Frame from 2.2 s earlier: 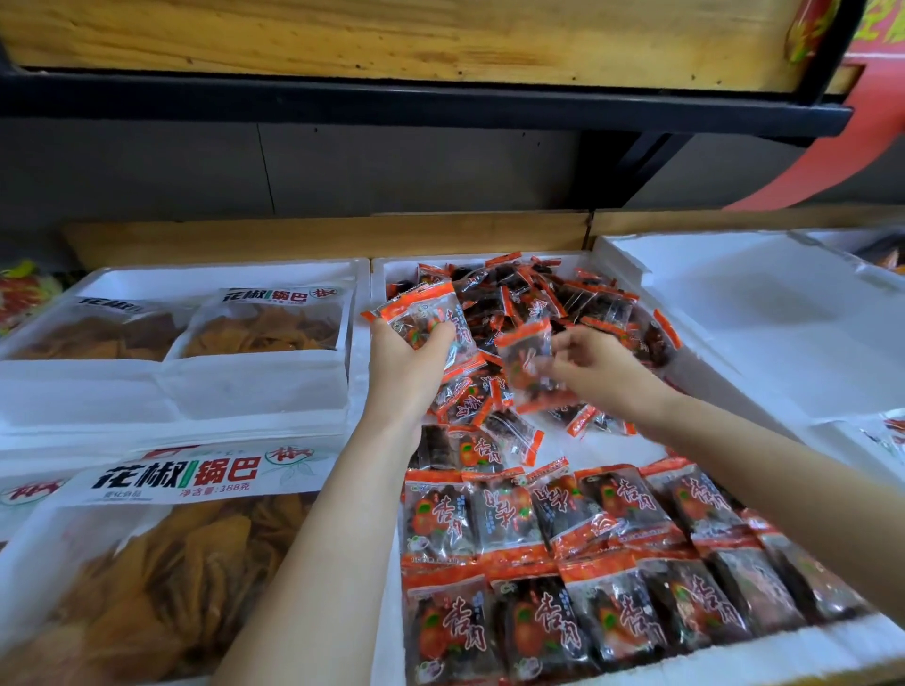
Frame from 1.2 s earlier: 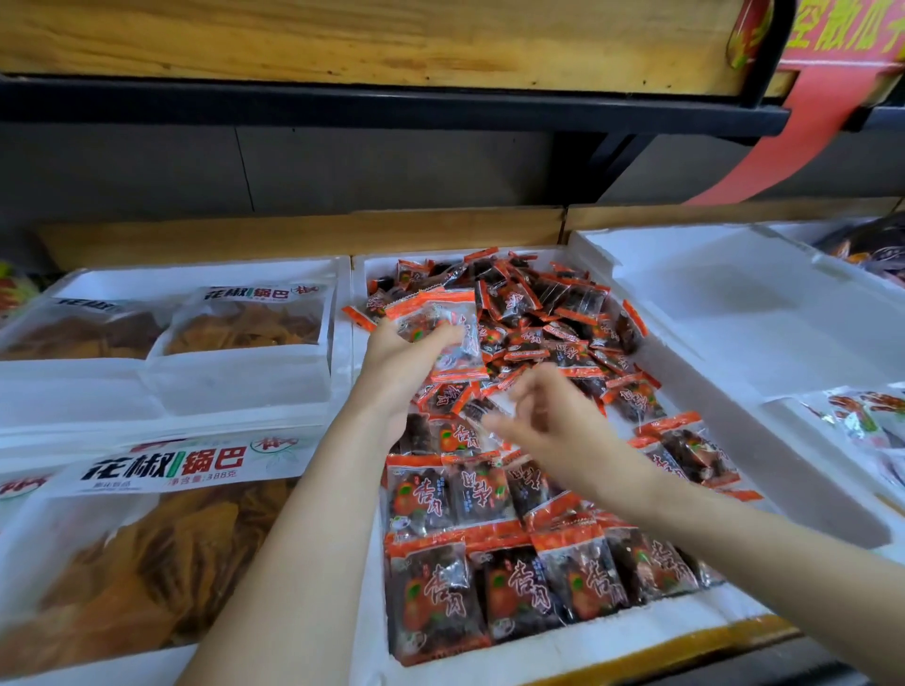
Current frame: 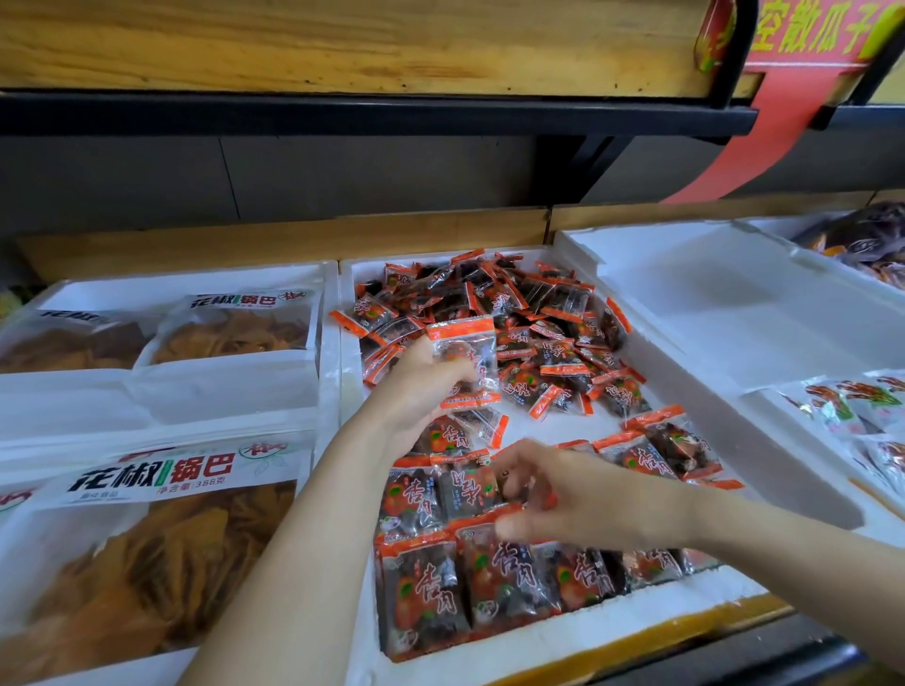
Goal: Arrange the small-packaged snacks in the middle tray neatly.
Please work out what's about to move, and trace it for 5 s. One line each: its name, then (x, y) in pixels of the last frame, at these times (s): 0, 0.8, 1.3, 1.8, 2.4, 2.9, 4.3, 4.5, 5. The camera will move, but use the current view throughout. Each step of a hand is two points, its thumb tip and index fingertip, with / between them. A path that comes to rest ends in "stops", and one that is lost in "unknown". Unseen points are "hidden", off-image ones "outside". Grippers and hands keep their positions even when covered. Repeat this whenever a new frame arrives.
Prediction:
small orange-edged snack packet: (467, 361) (587, 461) (576, 559) (569, 554) stops
small orange-edged snack packet: hidden hidden hidden hidden hidden hidden (491, 370) (490, 386) (498, 398)
small orange-edged snack packet: hidden hidden hidden hidden (482, 382) (455, 347) (438, 346) (469, 349) (447, 341)
left hand: (483, 379)/(479, 355) (546, 488)/(544, 446) (544, 592)/(547, 482) (492, 414)/(492, 404) (484, 392)/(474, 373) (438, 328)/(457, 340) (440, 328)/(427, 333) (493, 339)/(474, 344) (471, 338)/(460, 333)
right hand: (488, 502)/(490, 462) (571, 425)/(575, 430) (549, 518)/(529, 504) (543, 390)/(532, 364) (522, 373)/(523, 357) (497, 346)/(498, 337) (504, 365)/(497, 352) (496, 381)/(497, 359) (543, 410)/(536, 380)

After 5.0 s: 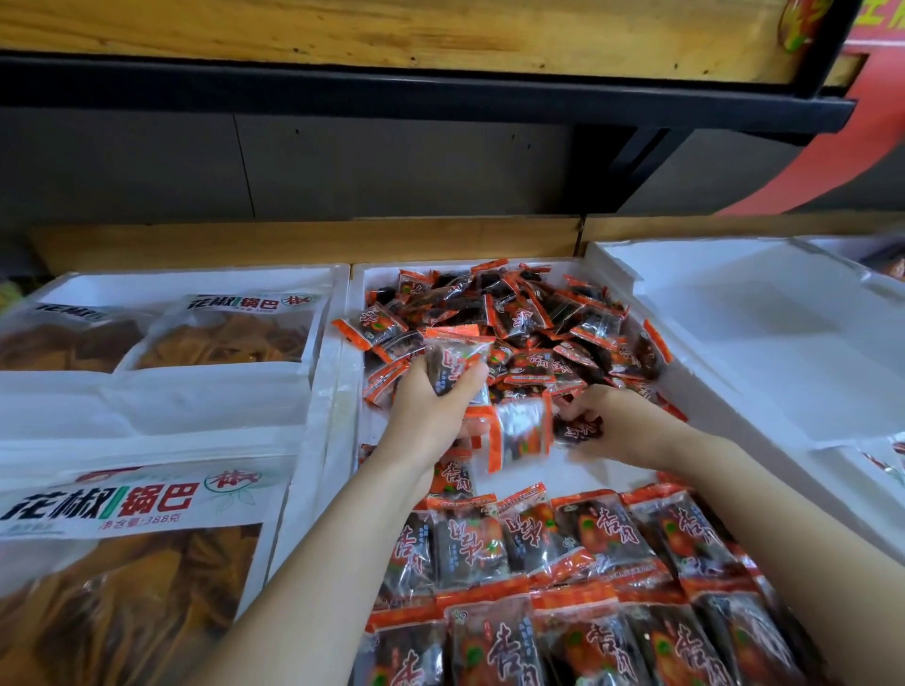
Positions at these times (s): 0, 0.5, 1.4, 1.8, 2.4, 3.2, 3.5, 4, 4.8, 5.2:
small orange-edged snack packet: (512, 431) (520, 475) (520, 475) (512, 469) (504, 472) stops
small orange-edged snack packet: (577, 423) (572, 429) (505, 360) (476, 359) (459, 360) (513, 371) (564, 455) (557, 468) stops
small orange-edged snack packet: hidden hidden hidden hidden hidden hidden hidden hidden (585, 368) (605, 449)
small orange-edged snack packet: (455, 364) (449, 375) (464, 358) (439, 350) (425, 349) (457, 362) (454, 367) (457, 373) (488, 377) (495, 380)
left hand: (483, 362)/(471, 354) (470, 357)/(458, 352) (513, 363)/(501, 351) (492, 350)/(469, 340) (476, 347)/(441, 340) (474, 352)/(466, 355) (466, 355)/(450, 356) (468, 352)/(456, 356) (488, 372)/(500, 358) (495, 373)/(491, 359)
right hand: (564, 448)/(558, 410) (554, 448)/(562, 397) (528, 356)/(528, 358) (503, 475)/(505, 455) (511, 467)/(519, 443) (529, 366)/(535, 372) (563, 443)/(575, 441) (552, 458)/(572, 432) (585, 381)/(598, 371) (604, 447)/(610, 425)

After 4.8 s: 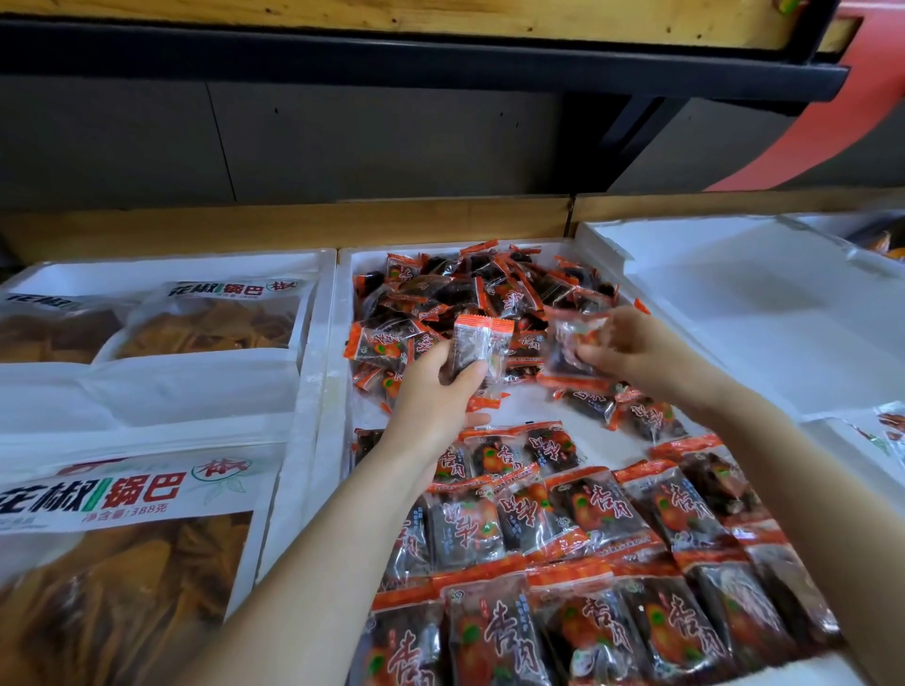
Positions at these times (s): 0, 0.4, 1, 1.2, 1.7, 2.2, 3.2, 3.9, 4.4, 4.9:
small orange-edged snack packet: (577, 348) (598, 428) stops
small orange-edged snack packet: hidden hidden (639, 386) (615, 337) (510, 361) (502, 354) hidden hidden hidden hidden
small orange-edged snack packet: hidden hidden hidden hidden hidden (631, 369) (480, 347) (470, 358) (474, 366) (477, 357)
small orange-edged snack packet: hidden hidden hidden hidden hidden hidden hidden (584, 385) (583, 365) (532, 370)
left hand: (480, 353)/(491, 339) (487, 354)/(482, 340) (487, 355)/(493, 345) (484, 352)/(475, 351) (537, 368)/(523, 355) (523, 358)/(488, 344) (463, 339)/(493, 359) (493, 335)/(475, 350) (493, 340)/(480, 353) (507, 330)/(491, 345)
right hand: (577, 361)/(590, 350) (597, 426)/(602, 404) (623, 411)/(640, 360) (574, 345)/(606, 299) (520, 352)/(518, 345) (603, 393)/(630, 353) (501, 370)/(511, 377) (586, 393)/(589, 370) (582, 363)/(594, 345) (535, 358)/(535, 334)

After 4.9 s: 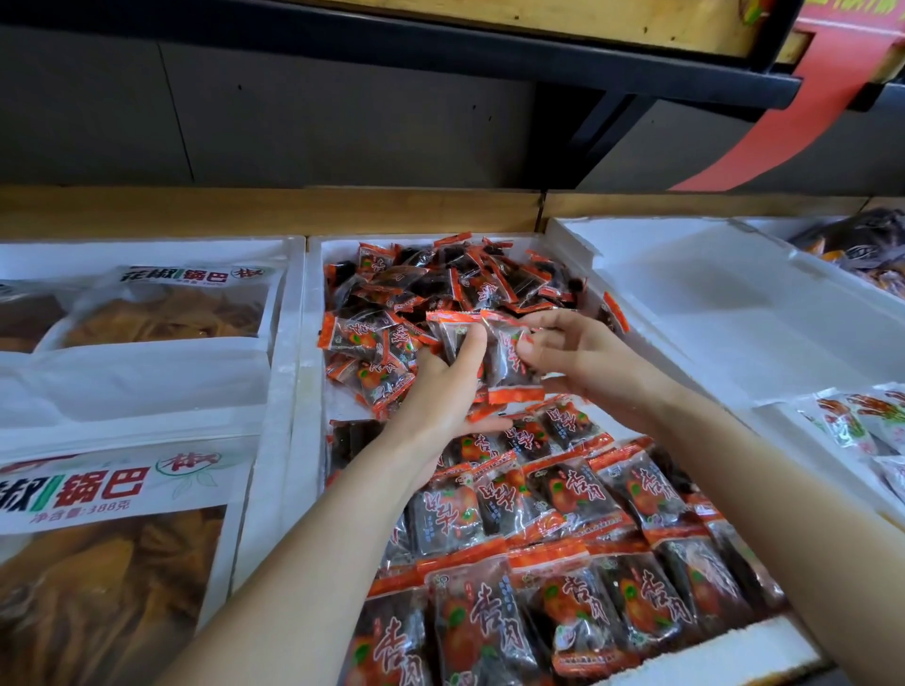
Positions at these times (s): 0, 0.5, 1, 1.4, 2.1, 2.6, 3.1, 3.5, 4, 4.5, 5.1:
small orange-edged snack packet: (509, 359) (455, 332) (460, 338) (455, 336) (442, 358) hidden hidden hidden hidden hidden hidden
small orange-edged snack packet: hidden (571, 333) (607, 405) stops
small orange-edged snack packet: hidden hidden hidden (605, 327) (574, 277) (439, 342) (438, 337) (396, 308) (345, 295) (380, 308) (396, 324)
small orange-edged snack packet: hidden hidden hidden hidden hidden hidden (581, 341) (557, 326) (380, 428) (422, 439) (423, 437)
left hand: (487, 320)/(468, 335) (483, 312)/(478, 312) (486, 319)/(487, 312) (480, 318)/(469, 315) (462, 326)/(429, 324) (425, 292)/(417, 315) (448, 313)/(407, 301) (395, 287)/(371, 277) (346, 270)/(310, 261) (384, 286)/(357, 265) (399, 305)/(405, 307)
right hand: (513, 347)/(512, 325) (578, 327)/(585, 312) (601, 393)/(602, 384) (591, 345)/(603, 321) (592, 266)/(599, 262) (444, 367)/(442, 365) (569, 360)/(576, 324) (572, 297)/(563, 302) (397, 383)/(391, 402) (428, 401)/(430, 413) (437, 312)/(408, 337)

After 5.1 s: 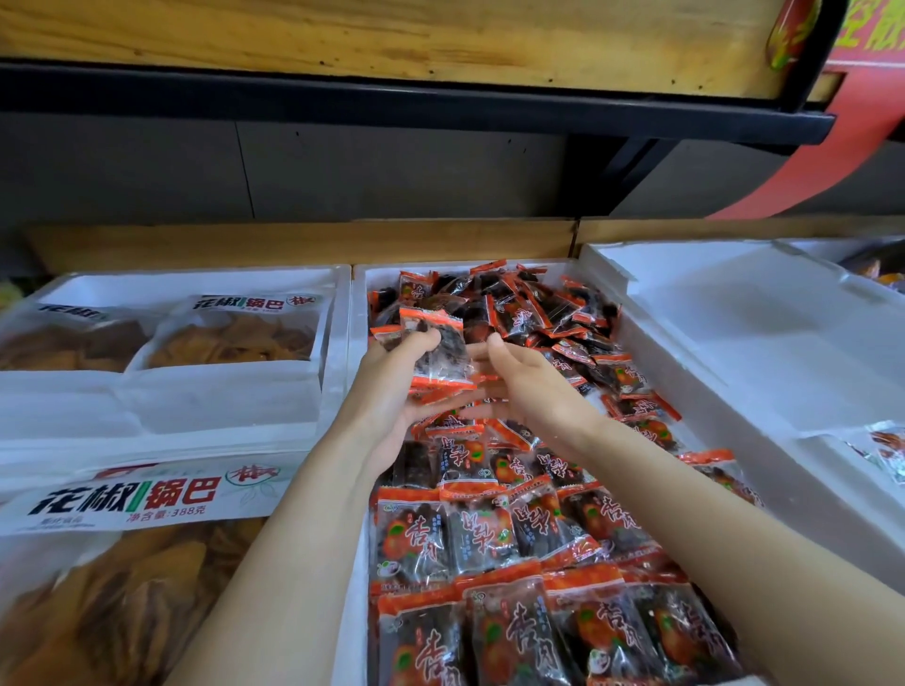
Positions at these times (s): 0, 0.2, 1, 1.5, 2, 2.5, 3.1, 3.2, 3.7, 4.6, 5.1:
small orange-edged snack packet: (437, 349) (447, 361) (480, 347) (481, 355) (513, 363) (521, 460) (513, 457) stops
small orange-edged snack packet: hidden hidden hidden hidden hidden hidden (536, 411) (536, 403) (561, 384) (570, 455) (570, 455)
small orange-edged snack packet: hidden hidden hidden hidden (455, 362) (457, 370) (457, 372) (457, 373) (455, 373) (491, 373) (474, 365)
left hand: (440, 333)/(446, 334) (449, 344)/(452, 344) (453, 343)/(441, 334) (451, 344)/(433, 331) (472, 346)/(436, 324) (468, 350)/(446, 335) (471, 353)/(451, 338) (469, 353)/(449, 338) (470, 353)/(448, 337) (489, 347)/(476, 342) (466, 337)/(466, 344)
right hand: (476, 340)/(449, 363) (467, 362)/(455, 365) (480, 354)/(492, 347) (488, 383)/(482, 338) (527, 333)/(523, 340) (497, 426)/(497, 428) (516, 429)/(531, 399) (514, 428)/(532, 391) (558, 364)/(563, 364) (495, 370)/(491, 379) (499, 380)/(478, 367)

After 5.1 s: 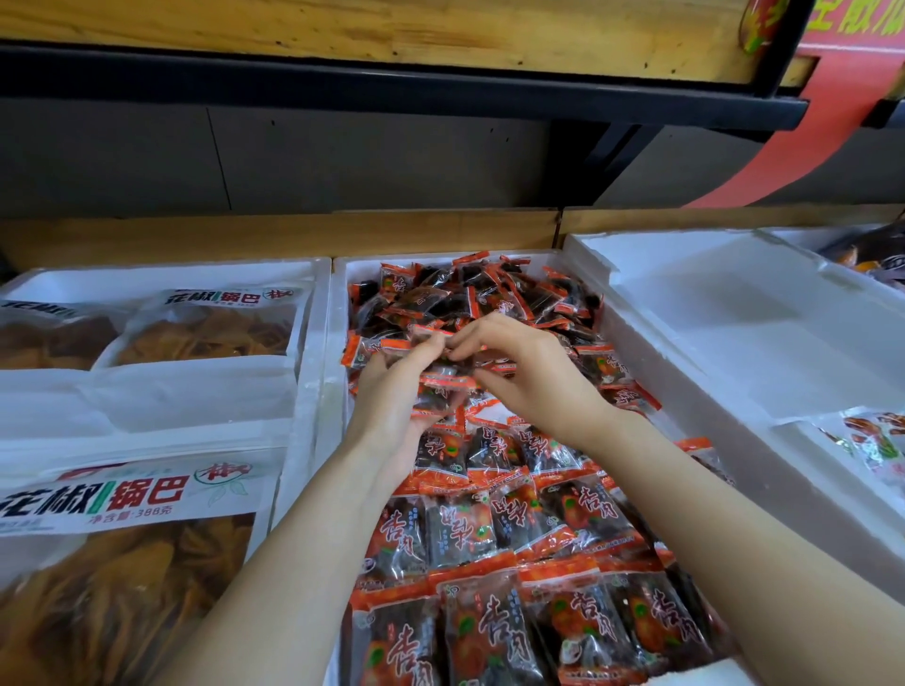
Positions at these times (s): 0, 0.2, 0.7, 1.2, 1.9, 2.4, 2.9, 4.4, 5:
small orange-edged snack packet: hidden hidden (440, 379) (454, 382) (447, 372) (494, 349) (621, 384) (603, 359) (547, 338)
small orange-edged snack packet: (444, 358) (445, 352) (523, 324) (591, 426) (590, 435) stops
left hand: (441, 329)/(441, 337) (449, 340)/(438, 332) (465, 341)/(456, 353) (473, 359)/(473, 357) (458, 334)/(458, 357) (487, 369)/(479, 351) (576, 421)/(567, 387) (543, 392)/(517, 341) (519, 304)/(538, 326)
right hand: (475, 373)/(453, 360) (485, 333)/(464, 310) (537, 305)/(539, 315) (571, 402)/(575, 407) (447, 386)/(448, 371) (491, 338)/(476, 357) (623, 361)/(635, 388) (600, 354)/(607, 334) (552, 335)/(552, 320)

